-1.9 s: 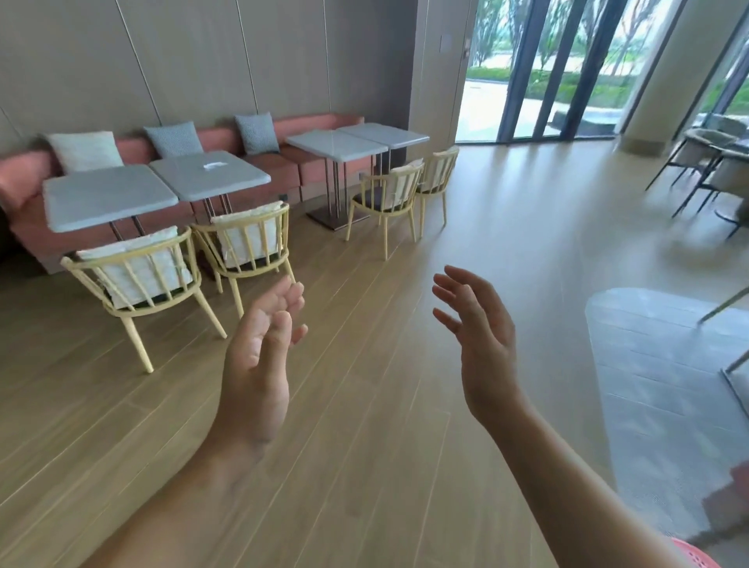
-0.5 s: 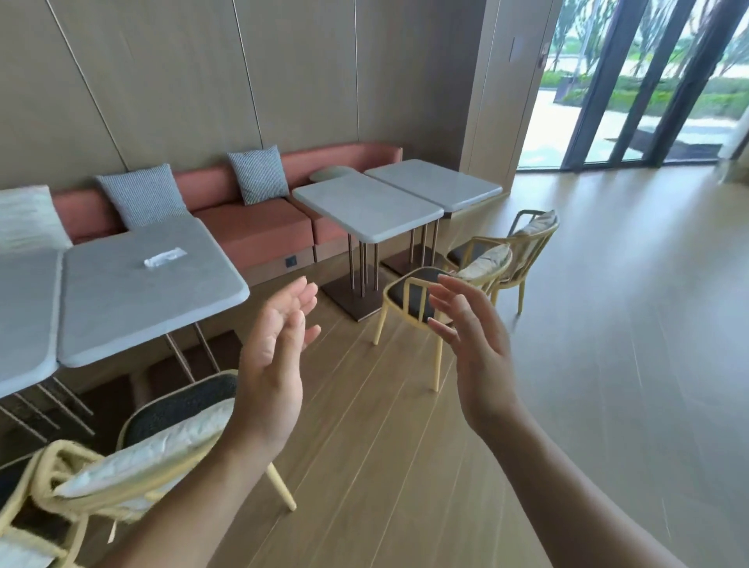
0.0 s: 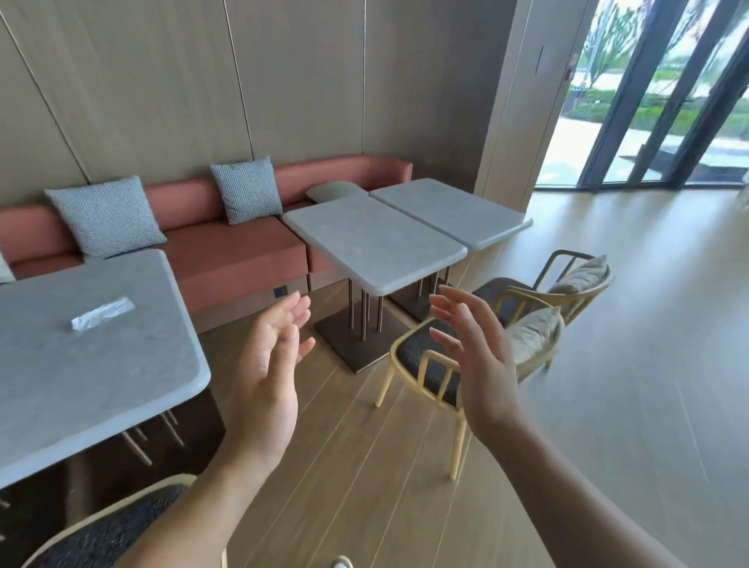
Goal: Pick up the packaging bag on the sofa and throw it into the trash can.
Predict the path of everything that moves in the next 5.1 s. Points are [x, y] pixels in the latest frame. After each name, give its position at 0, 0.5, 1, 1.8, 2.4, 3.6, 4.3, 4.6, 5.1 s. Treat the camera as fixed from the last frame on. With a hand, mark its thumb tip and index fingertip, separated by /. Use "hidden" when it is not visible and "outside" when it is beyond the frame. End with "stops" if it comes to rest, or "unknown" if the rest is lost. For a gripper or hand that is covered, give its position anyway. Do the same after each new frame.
left hand: [286, 324]/[300, 294] [303, 174]/[310, 168] [315, 136]/[318, 137] [318, 113]/[326, 115] [307, 118]/[313, 116] [295, 110]/[302, 112] [340, 130]/[346, 131] [357, 148]/[361, 148] [373, 167]/[376, 167]
right hand: [457, 305]/[438, 289] [385, 179]/[379, 180] [362, 143]/[357, 144] [353, 129]/[354, 129] [345, 129]/[345, 129] [319, 119]/[319, 118] [354, 137]/[356, 139] [365, 146]/[368, 149] [383, 165]/[386, 165]

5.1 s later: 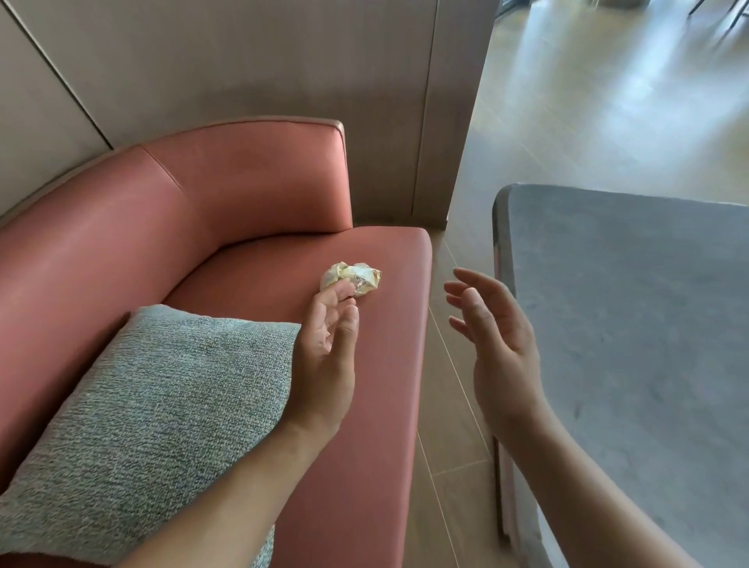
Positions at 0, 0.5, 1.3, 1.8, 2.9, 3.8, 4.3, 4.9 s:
yellow plastic packaging bag: [353, 276] [353, 276] [369, 271] [517, 436] hidden hidden hidden hidden
left hand: [350, 306]/[355, 283] [369, 307]/[366, 292] [370, 306]/[368, 293] [452, 440]/[452, 421] unknown
right hand: [467, 292]/[453, 269] [468, 299]/[451, 277] [468, 297]/[450, 278] [644, 399]/[584, 334] unknown

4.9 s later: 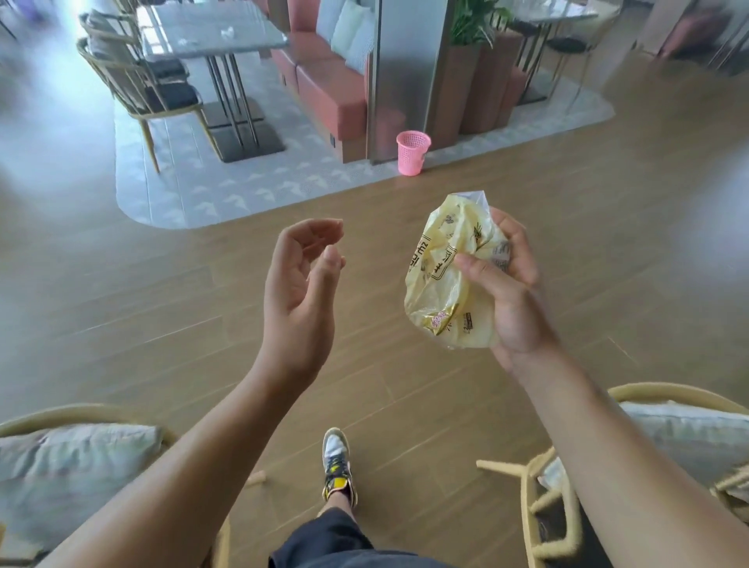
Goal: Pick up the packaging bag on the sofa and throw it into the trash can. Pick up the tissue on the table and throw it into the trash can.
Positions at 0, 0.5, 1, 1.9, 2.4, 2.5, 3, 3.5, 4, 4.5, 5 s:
yellow plastic packaging bag: [454, 272] [422, 131] [447, 63] [434, 8] [441, 17] [442, 20] [431, 78] [420, 130] [412, 134] stops
left hand: [329, 250]/[334, 231] [355, 73]/[359, 70] [415, 19]/[417, 21] outside outside outside [419, 49]/[419, 50] [409, 102]/[409, 100] [411, 88]/[411, 86] [420, 22]/[420, 21] outside
right hand: [454, 260]/[476, 218] [419, 104]/[436, 88] [449, 38]/[458, 24] outside outside outside [432, 62]/[441, 61] [417, 117]/[428, 117] [426, 94]/[429, 97] [438, 21]/[438, 24] outside

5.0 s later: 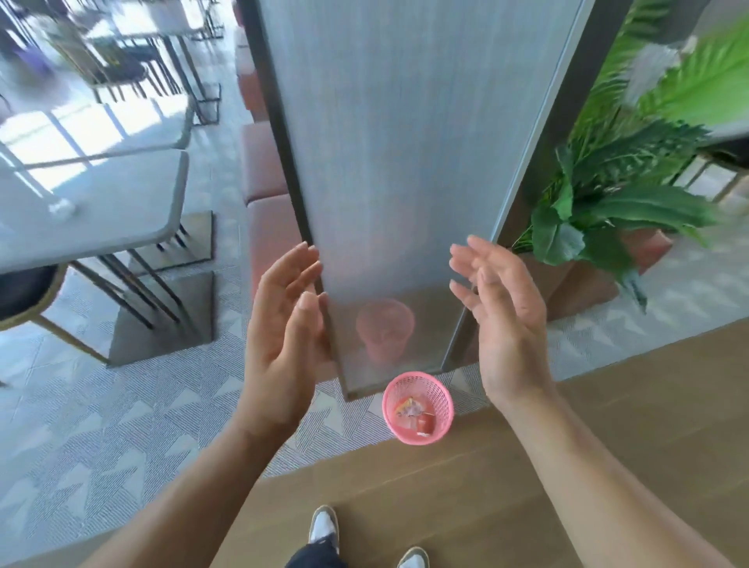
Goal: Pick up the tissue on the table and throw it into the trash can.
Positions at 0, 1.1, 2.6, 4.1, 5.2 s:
small crumpled white tissue: [62, 208] [62, 208] [62, 208] [66, 226] outside
right hand: [483, 259]/[469, 237] outside outside [64, 221]/[63, 221] outside

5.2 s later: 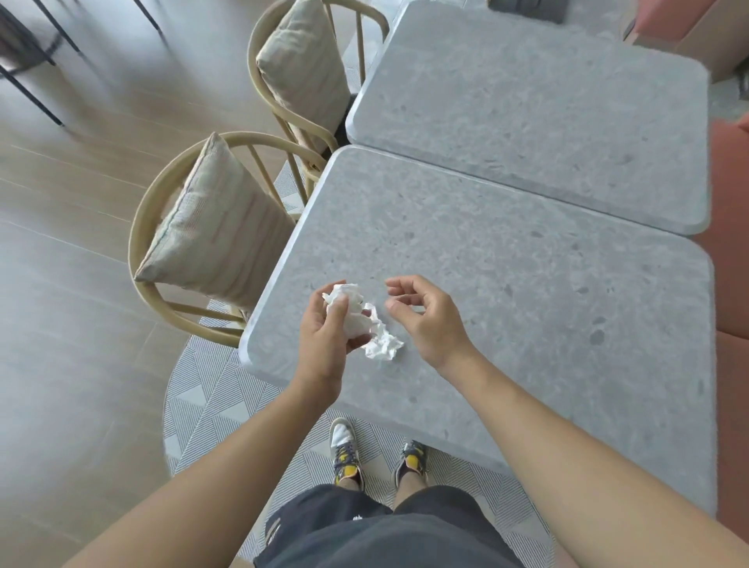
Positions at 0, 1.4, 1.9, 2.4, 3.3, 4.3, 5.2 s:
small crumpled white tissue: [348, 307] [385, 292] [568, 410] outside hidden hidden outside
larger crumpled white tissue: [382, 342] [399, 289] [557, 392] outside hidden hidden outside
left hand: [347, 296]/[351, 288] [369, 268]/[391, 263] [562, 386]/[595, 432] outside unknown
right hand: [389, 302]/[386, 286] [404, 273]/[400, 270] [548, 398]/[566, 382] outside unknown

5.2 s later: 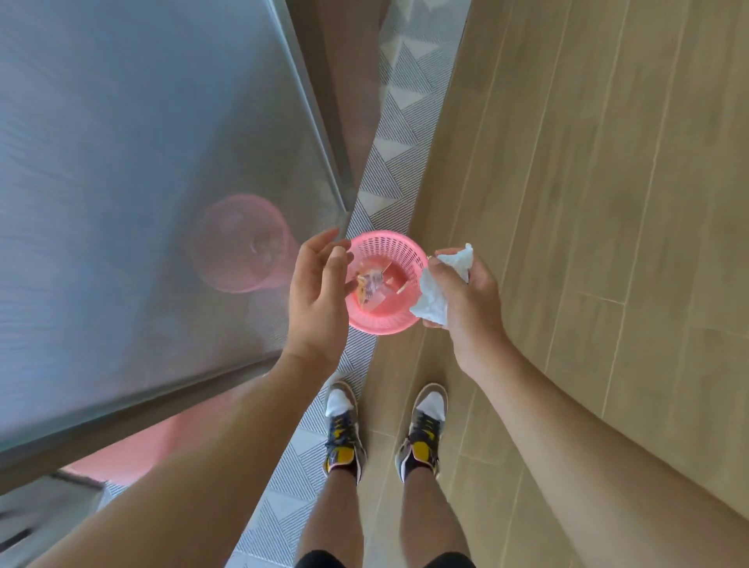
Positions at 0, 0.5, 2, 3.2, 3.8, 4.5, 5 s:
small crumpled white tissue: [441, 287] [395, 295] hidden hidden hidden hidden hidden
larger crumpled white tissue: [441, 287] [395, 295] hidden hidden hidden hidden hidden
left hand: [337, 250]/[345, 234] [349, 283]/[351, 273] unknown
right hand: [428, 262]/[434, 257] [391, 281]/[403, 276] unknown

